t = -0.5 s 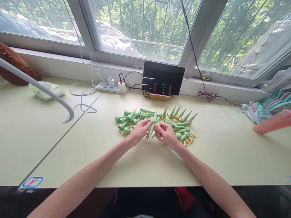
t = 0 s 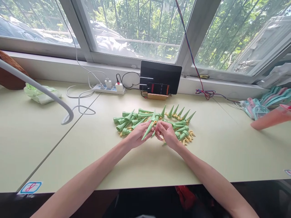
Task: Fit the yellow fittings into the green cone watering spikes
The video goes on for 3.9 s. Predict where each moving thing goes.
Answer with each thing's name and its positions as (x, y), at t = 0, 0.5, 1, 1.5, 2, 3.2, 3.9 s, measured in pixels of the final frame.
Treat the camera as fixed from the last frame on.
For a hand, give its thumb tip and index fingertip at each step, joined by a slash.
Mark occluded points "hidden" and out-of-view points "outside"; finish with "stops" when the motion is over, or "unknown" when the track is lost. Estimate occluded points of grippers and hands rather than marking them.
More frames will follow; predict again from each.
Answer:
green cone watering spike: (148, 130) (148, 130) (150, 131) (149, 132) (150, 130) (149, 136) hidden
left hand: (153, 121)/(153, 129) (153, 121)/(153, 130) (155, 122)/(154, 127) (155, 122)/(155, 124) (154, 120)/(152, 123) (149, 127)/(150, 126) (166, 150)/(159, 153)
right hand: (158, 123)/(158, 132) (158, 123)/(157, 132) (155, 126)/(157, 133) (155, 127)/(157, 133) (155, 125)/(157, 132) (164, 120)/(161, 127) (160, 122)/(160, 128)

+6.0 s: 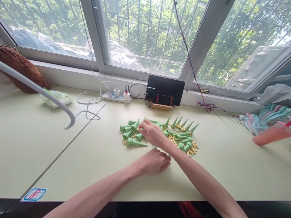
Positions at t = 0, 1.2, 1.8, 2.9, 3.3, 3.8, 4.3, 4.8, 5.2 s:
green cone watering spike: hidden (153, 145) (155, 138) (157, 131) (153, 129) stops
left hand: (168, 161)/(163, 166) (156, 139)/(155, 138) (159, 138)/(157, 132) (163, 135)/(158, 126) (156, 132)/(155, 124) stops
right hand: (141, 130)/(140, 131) (162, 132)/(161, 131) (164, 131)/(162, 130) (166, 130)/(163, 129) (165, 131)/(163, 130) (164, 131)/(162, 131) (162, 133)/(161, 132) stops

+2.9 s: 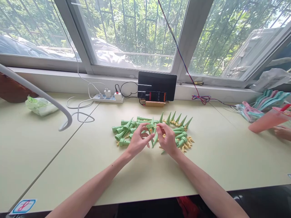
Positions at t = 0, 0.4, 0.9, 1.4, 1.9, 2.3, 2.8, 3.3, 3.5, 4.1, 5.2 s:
small yellow fitting: (158, 127) (157, 127) (156, 128) (155, 130) (152, 130) stops
left hand: (155, 134)/(151, 124) (149, 131)/(148, 123) (147, 132)/(147, 122) (147, 132)/(145, 122) (147, 132)/(146, 122) stops
right hand: (158, 128)/(156, 127) (158, 129)/(156, 128) (156, 130)/(155, 129) (155, 131)/(154, 130) (154, 132)/(152, 130) (153, 132)/(152, 130) (153, 132)/(152, 131) (153, 132)/(152, 131) (153, 132)/(152, 131) (153, 131)/(152, 133) (151, 133)/(152, 136)

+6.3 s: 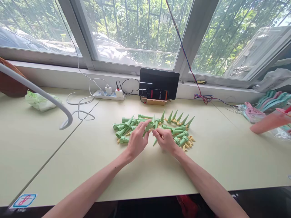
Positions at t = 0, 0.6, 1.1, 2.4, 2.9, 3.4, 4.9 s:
right hand: (154, 131)/(156, 139) (152, 133)/(153, 134) stops

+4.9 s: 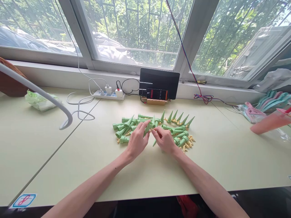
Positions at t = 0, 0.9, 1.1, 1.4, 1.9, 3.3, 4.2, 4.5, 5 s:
left hand: (148, 132)/(151, 121) (148, 132)/(151, 121) (148, 132)/(151, 122) (147, 132)/(151, 121) (148, 132)/(151, 122) (154, 130)/(151, 121) stops

